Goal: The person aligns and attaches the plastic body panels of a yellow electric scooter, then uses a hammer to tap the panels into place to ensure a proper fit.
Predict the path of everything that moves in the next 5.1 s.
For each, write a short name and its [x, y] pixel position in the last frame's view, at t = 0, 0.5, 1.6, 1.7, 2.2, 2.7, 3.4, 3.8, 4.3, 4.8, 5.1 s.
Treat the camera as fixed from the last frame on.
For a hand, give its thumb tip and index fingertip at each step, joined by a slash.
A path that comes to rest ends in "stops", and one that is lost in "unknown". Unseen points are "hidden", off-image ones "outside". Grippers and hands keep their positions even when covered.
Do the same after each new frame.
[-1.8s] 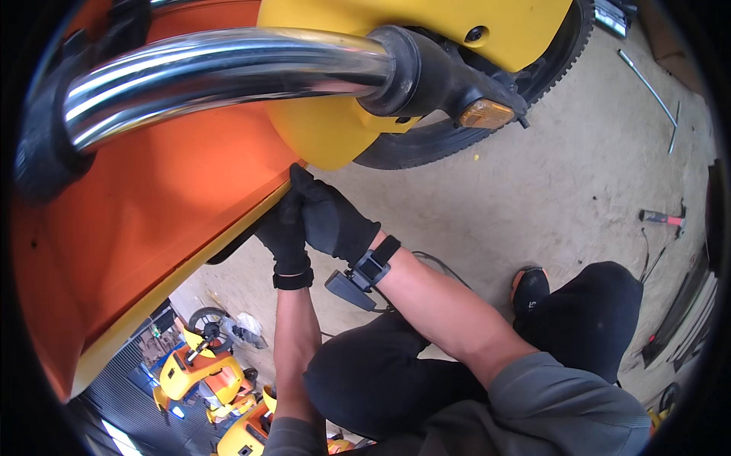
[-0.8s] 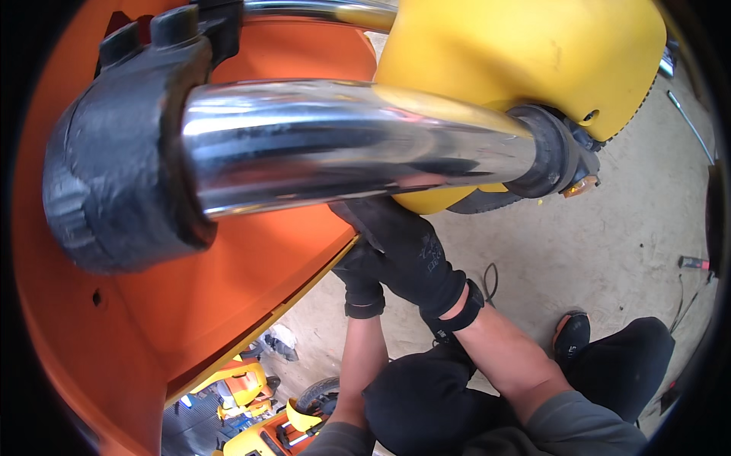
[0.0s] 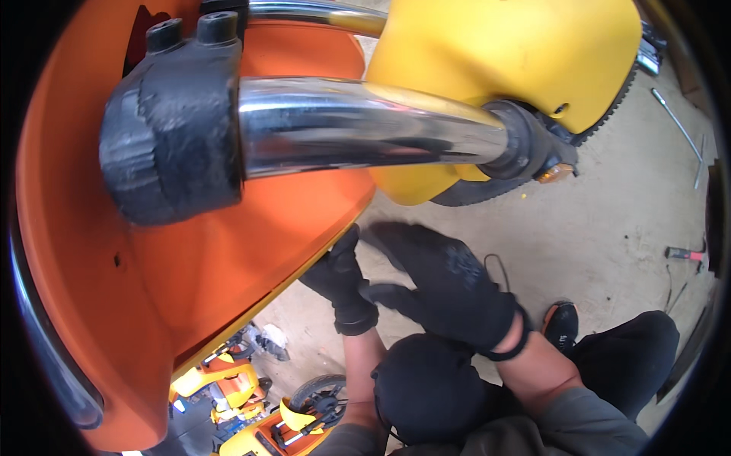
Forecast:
claw hammer with red and black handle: [690, 254] [690, 254] [703, 240] [675, 248] [445, 247] [419, 253] [423, 270] [451, 271] [430, 260] [455, 266] [470, 274]
left hand: [336, 226]/[327, 228] [359, 208]/[337, 208] [368, 205]/[331, 209] [376, 209]/[338, 211] [373, 212]/[343, 210] [366, 224]/[335, 222] [369, 222]/[344, 216] [367, 225]/[345, 223] [369, 227]/[349, 223] [348, 248]/[335, 239] [353, 270]/[338, 260]
right hand: [376, 287]/[370, 237] [697, 218]/[696, 223] unknown

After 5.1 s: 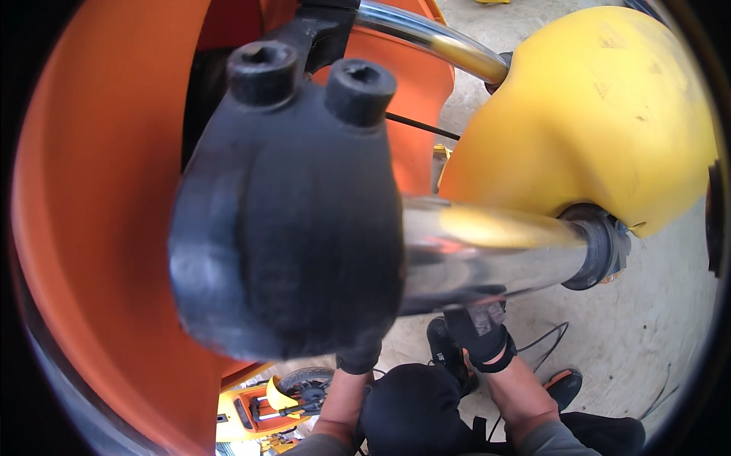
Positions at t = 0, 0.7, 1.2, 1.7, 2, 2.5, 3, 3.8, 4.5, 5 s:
claw hammer with red and black handle: [484, 317] [477, 325] [468, 334] [469, 331] [480, 330] [466, 305] [402, 215] [443, 267] [480, 316] [463, 290]
left hand: [370, 292]/[357, 279] [339, 305]/[323, 283] [321, 313]/[295, 283] [329, 307]/[299, 281] [296, 303]/[281, 281] [296, 315]/[277, 277] [309, 315]/[254, 291] [352, 295]/[316, 273] [344, 276]/[336, 263] [375, 267]/[359, 257]
right hand: [436, 307]/[434, 288] [408, 294]/[401, 262] [368, 332]/[349, 289] [352, 325]/[333, 284] [422, 330]/[417, 300] [412, 294]/[407, 279] [408, 271]/[398, 257] [422, 325]/[414, 299] [433, 305]/[428, 288] [421, 298]/[419, 281]

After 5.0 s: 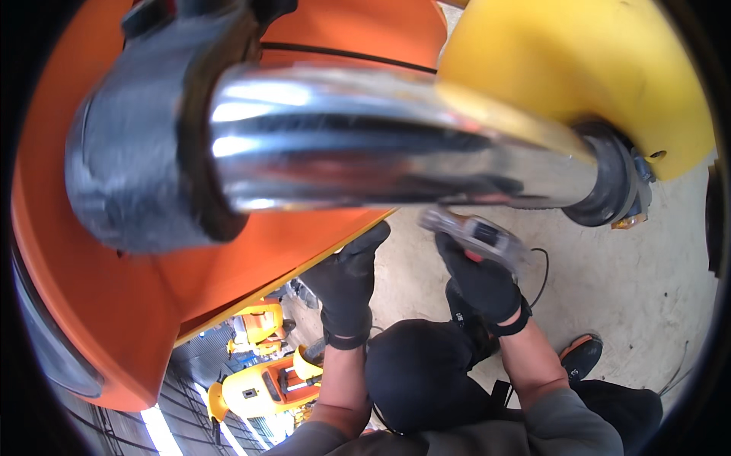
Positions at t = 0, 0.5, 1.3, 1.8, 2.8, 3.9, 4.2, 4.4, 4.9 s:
claw hammer with red and black handle: [475, 245] [412, 291] [452, 268] [483, 257] [438, 233] [455, 259] [449, 283] [435, 288] [436, 301]
left hand: [375, 221]/[360, 212] [380, 229]/[353, 215] [384, 221]/[350, 207] [378, 220]/[339, 206] [374, 214]/[323, 191] [384, 210]/[315, 189] [351, 236]/[269, 205] [360, 225]/[268, 203] [326, 230]/[279, 225]
right hand: [432, 254]/[429, 236] [397, 310]/[404, 293] [409, 283]/[412, 270] [451, 257]/[451, 247] [415, 221]/[415, 233] [410, 274]/[401, 245] [398, 283]/[399, 275] [385, 307]/[387, 290] [377, 311]/[375, 286]

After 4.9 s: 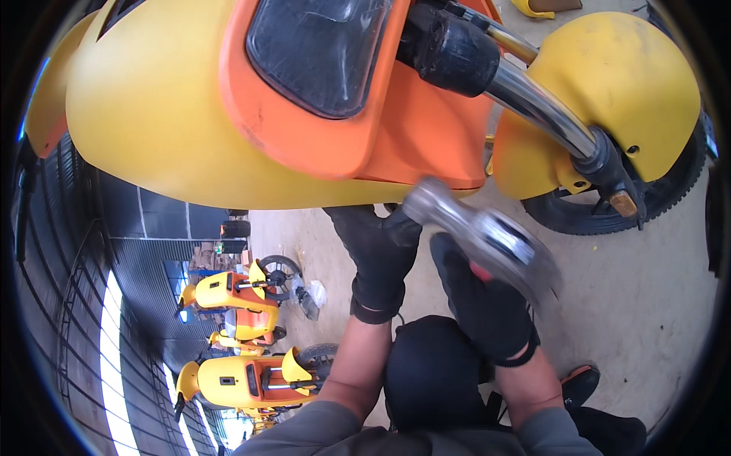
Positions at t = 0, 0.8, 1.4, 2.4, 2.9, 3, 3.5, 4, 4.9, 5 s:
claw hammer with red and black handle: [487, 255] [516, 234] [460, 242] [538, 242] [543, 237] [522, 266] [502, 255] [488, 262] stops
left hand: [400, 192]/[361, 178] [415, 186]/[358, 154] [373, 162]/[355, 163] [445, 202]/[415, 183] [454, 208]/[432, 182] [460, 208]/[437, 178] [482, 194]/[446, 160] [474, 188]/[455, 161] [442, 205]/[426, 180] [446, 204]/[428, 179]
right hand: [433, 264]/[440, 236] [476, 224]/[471, 212] [451, 242]/[462, 204] [508, 226]/[495, 214] [514, 224]/[508, 214] [501, 254]/[499, 240] [510, 261]/[508, 249] [582, 291]/[583, 272] [522, 239]/[531, 224] [522, 242]/[532, 225]

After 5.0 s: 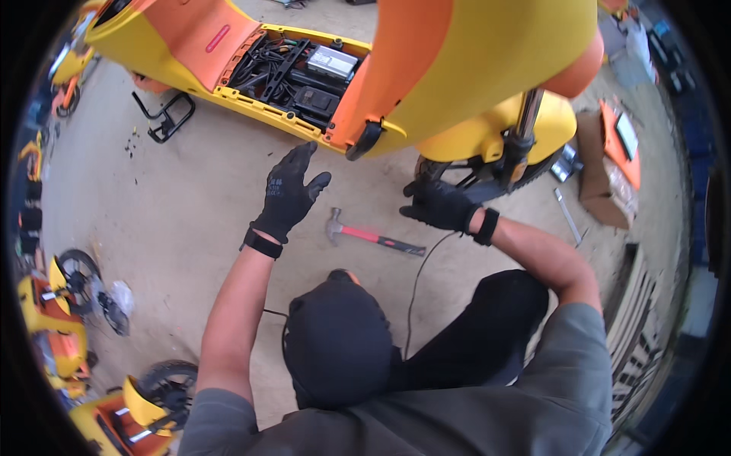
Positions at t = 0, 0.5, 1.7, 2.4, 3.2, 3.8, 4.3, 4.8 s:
left hand: [336, 171]/[323, 141] [376, 153]/[357, 117] [379, 156]/[365, 123] [387, 159]/[367, 121] [391, 161]/[367, 125] [373, 153]/[355, 119] [375, 155]/[354, 121] [404, 160]/[367, 112]
right hand: [414, 211]/[418, 199] [406, 176]/[415, 153] [408, 161]/[418, 161] [399, 162]/[413, 167] [426, 169]/[432, 170] [409, 156]/[411, 157] [412, 159]/[426, 146] [414, 154]/[430, 129]

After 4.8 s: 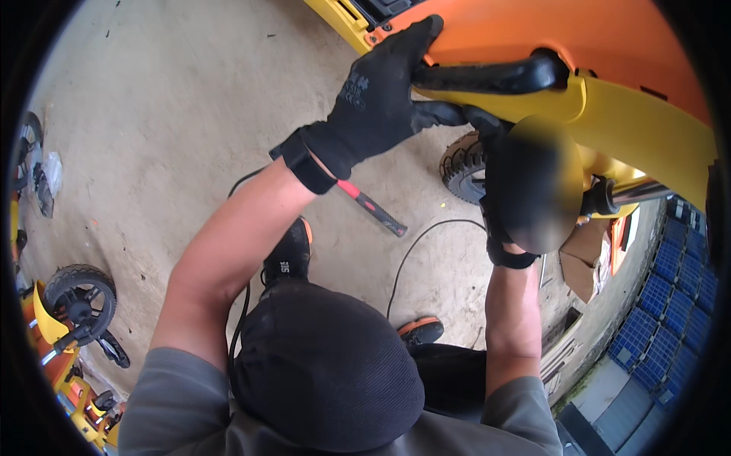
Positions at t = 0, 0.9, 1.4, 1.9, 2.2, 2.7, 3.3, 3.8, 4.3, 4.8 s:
left hand: [456, 117]/[450, 26] [452, 104]/[441, 31] [456, 112]/[440, 25] [473, 119]/[501, 32] [479, 117]/[492, 35] [476, 106]/[485, 29] [468, 111]/[449, 15] [481, 114]/[456, 20] [437, 114]/[416, 47] [449, 97]/[432, 38]
right hand: [478, 118]/[518, 102] [494, 151]/[545, 123] [518, 138]/[530, 109] [523, 138]/[523, 110] [513, 135]/[514, 102] [509, 122]/[524, 92] [516, 129]/[532, 100] [527, 130]/[543, 108] [539, 149]/[553, 119] [543, 150]/[559, 131]

